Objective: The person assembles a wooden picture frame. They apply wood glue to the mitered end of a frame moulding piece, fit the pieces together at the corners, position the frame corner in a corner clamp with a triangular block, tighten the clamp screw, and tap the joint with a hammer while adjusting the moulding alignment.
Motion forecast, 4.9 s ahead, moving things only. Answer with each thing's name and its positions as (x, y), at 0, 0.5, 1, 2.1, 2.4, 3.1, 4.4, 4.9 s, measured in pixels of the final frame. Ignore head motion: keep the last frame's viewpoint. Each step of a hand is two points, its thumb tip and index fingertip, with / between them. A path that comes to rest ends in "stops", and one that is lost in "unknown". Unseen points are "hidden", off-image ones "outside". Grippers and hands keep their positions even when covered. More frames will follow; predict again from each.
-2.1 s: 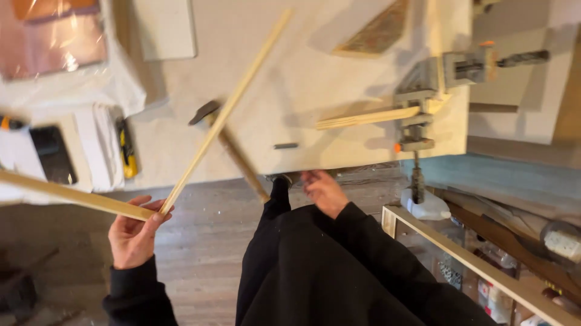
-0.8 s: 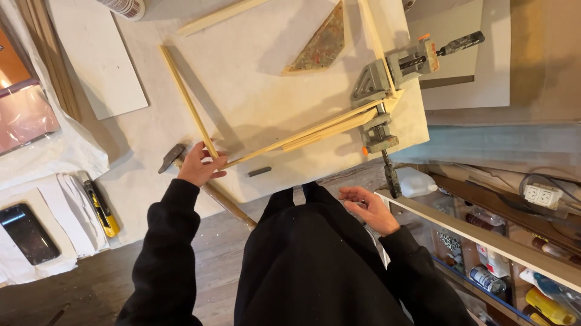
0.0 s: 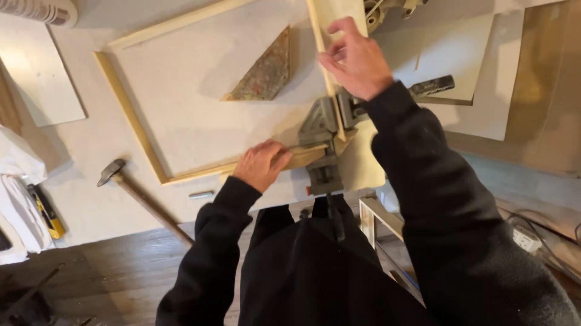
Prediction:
L-shaped wooden frame half: (191, 176) (197, 171) (205, 171) (205, 171) (205, 171) (201, 170) (206, 166) (204, 174)
L-shaped wooden frame half: (315, 23) (319, 28) (326, 32) (320, 39) (316, 41) (326, 49) stops
paint-stained triangular block: (265, 75) (265, 75) (294, 87) (322, 119) (322, 117) (316, 129) (323, 114) (323, 114)
short wooden spacer strip: (298, 158) (298, 158) (298, 158) (298, 158) (298, 158) (287, 164) (295, 158) (324, 150)
left hand: (288, 153)/(283, 151) (291, 146)/(289, 147) (278, 97)/(279, 72) (305, 126)/(307, 102) (307, 125)/(308, 102) (258, 178)/(275, 152) (271, 170)/(275, 162) (302, 167)/(319, 155)
right hand: (326, 57)/(336, 32) (326, 56)/(338, 32) (329, 56)/(339, 32) (325, 56)/(338, 20) (323, 54)/(336, 20) (337, 135)/(301, 108) (368, 130)/(365, 105) (333, 238)/(348, 217)

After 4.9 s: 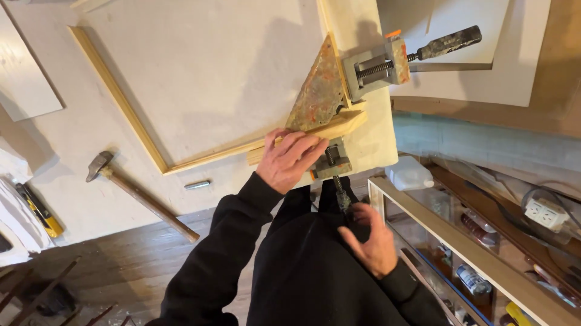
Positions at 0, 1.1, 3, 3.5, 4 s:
short wooden spacer strip: (329, 132) (331, 135) (269, 158) stops
grey corner clamp with screw handles: (370, 72) (365, 79) (360, 80) stops
left hand: (305, 153)/(322, 139) (327, 151)/(325, 140) (338, 152)/(342, 112) (339, 152)/(339, 122) (339, 147)/(338, 127)
right hand: (344, 226)/(359, 203) (351, 210)/(338, 210) unknown

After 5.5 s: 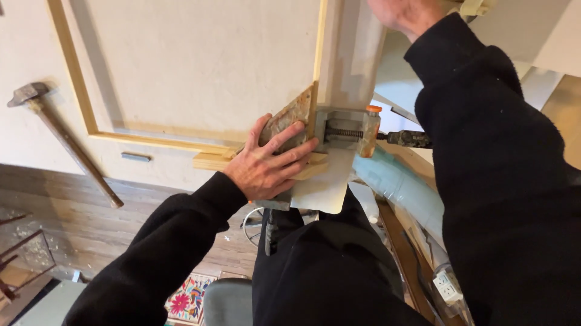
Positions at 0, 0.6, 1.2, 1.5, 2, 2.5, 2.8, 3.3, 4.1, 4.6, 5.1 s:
L-shaped wooden frame half: (132, 139) (132, 139) (132, 139) (132, 139) (132, 139) (132, 139) (132, 139) (132, 139) (54, 68) (72, 76) (66, 71)
paint-stained triangular block: (293, 118) (292, 116) (298, 114) (299, 110) (298, 110) (293, 96) (309, 105) (286, 89) (271, 125) stops
short wooden spacer strip: (213, 160) (213, 160) (213, 160) (213, 160) (213, 160) (213, 160) (213, 160) (213, 160) (225, 158) (224, 155) (221, 153)
grey corner clamp with screw handles: (341, 131) (341, 131) (340, 133) (346, 127) (343, 128) (327, 130) (355, 125) (328, 129) stops
left hand: (293, 183)/(304, 157) (293, 177)/(302, 157) (294, 182)/(299, 161) (295, 181)/(300, 161) (291, 180)/(298, 158) (271, 176)/(283, 150) (272, 180)/(294, 155) (256, 170)/(280, 150) (186, 136)/(200, 132) (196, 137)/(208, 133) (195, 137)/(208, 133)
right hand: outside/(379, 13) (410, 141)/(422, 113) (408, 143)/(409, 131) (417, 128)/(412, 142) (391, 137)/(404, 140) (368, 201)/(373, 198) (276, 222)/(250, 222) (224, 198)/(280, 206) (238, 180)/(274, 175) (241, 178)/(271, 169) (243, 178)/(270, 170)

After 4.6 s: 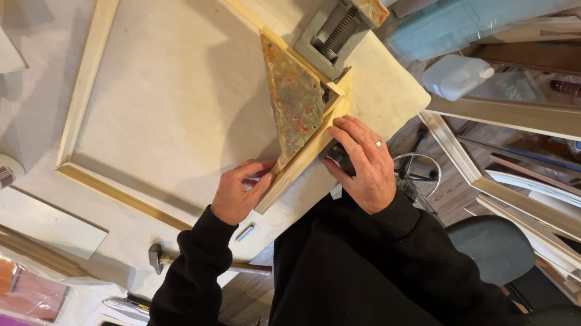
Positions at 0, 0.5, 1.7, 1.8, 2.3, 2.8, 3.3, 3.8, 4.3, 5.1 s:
L-shaped wooden frame half: (172, 222) (168, 223) (181, 206) (180, 206) (180, 211) (175, 212) (178, 212) (245, 212) (246, 211) (254, 198)
short wooden spacer strip: (300, 163) (298, 165) (298, 161) (300, 162) (297, 164) (300, 168) (300, 164) (309, 152) (315, 149) (309, 154)
left hand: (270, 175)/(275, 163) (270, 176)/(275, 164) (270, 180)/(271, 172) (270, 179)/(272, 172) (265, 183)/(268, 174) (270, 182)/(274, 169) (268, 182)/(271, 171) (262, 180)/(264, 174) (264, 178)/(266, 173) (282, 150)/(277, 124)
right hand: (327, 162)/(333, 128) (327, 161)/(333, 129) (352, 106)/(374, 89) (368, 98)/(381, 87) (351, 113)/(366, 95) (348, 113)/(370, 97) (349, 116)/(370, 96) (352, 104)/(381, 79) (357, 101)/(384, 84) (352, 99)/(361, 93)

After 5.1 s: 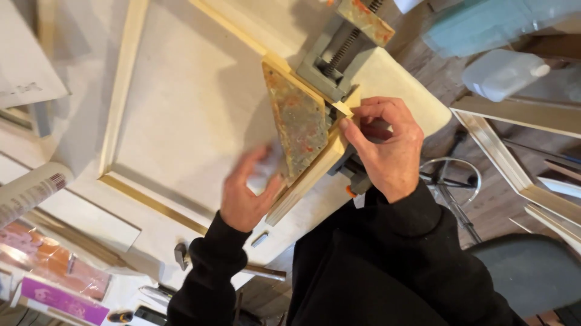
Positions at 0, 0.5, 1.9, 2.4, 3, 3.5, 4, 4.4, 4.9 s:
paint-stained triangular block: (297, 118) (281, 99) (285, 101) (276, 101) (270, 98) (268, 98) (258, 102) (288, 135) (288, 135)
short wooden spacer strip: (309, 177) (304, 184) (304, 182) (297, 167) stops
grey corner clamp with screw handles: (339, 54) (339, 54) (339, 54) (339, 54) (308, 47) (312, 47) (319, 53) (294, 80) (348, 62)
left hand: (279, 176)/(271, 150) (324, 154)/(337, 110) (328, 153)/(335, 128) (324, 152)/(335, 128) (320, 146)/(331, 123) (317, 149)/(329, 125) (341, 120)/(342, 85) (320, 204)/(326, 213) (431, 168)/(435, 178)
right hand: (346, 121)/(356, 112) (342, 122)/(351, 112) (346, 115)/(350, 111) (397, 176)/(403, 157) (402, 180)/(392, 197) (392, 190)/(392, 183) (387, 191)/(391, 188) (396, 187)/(401, 162) outside

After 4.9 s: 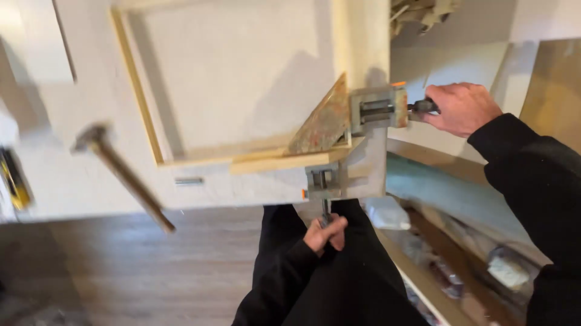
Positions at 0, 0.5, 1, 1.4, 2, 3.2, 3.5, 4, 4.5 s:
grey corner clamp with screw handles: (374, 109) (358, 100) (309, 109) stops
strip of metal brad nails: (189, 181) (189, 181) (189, 181) (164, 191) (151, 242) (146, 253) (147, 246) (158, 207) (93, 213)
small brad nail: hidden hidden hidden hidden hidden hidden hidden (180, 223) (165, 229)
left hand: (339, 220)/(335, 230) (329, 201)/(327, 210) (243, 210)/(228, 201) (166, 195)/(163, 189) (152, 246)/(161, 236) (155, 251)/(165, 245) (157, 249)/(163, 243) (169, 206)/(170, 201) (128, 236)/(114, 231)
right hand: (422, 110)/(432, 93) (408, 103)/(419, 97) (410, 102)/(405, 73) (196, 240)/(182, 222) (156, 245)/(139, 238) (162, 253)/(147, 246) (168, 246)/(158, 240) (182, 223)/(181, 222) (168, 226)/(174, 233)

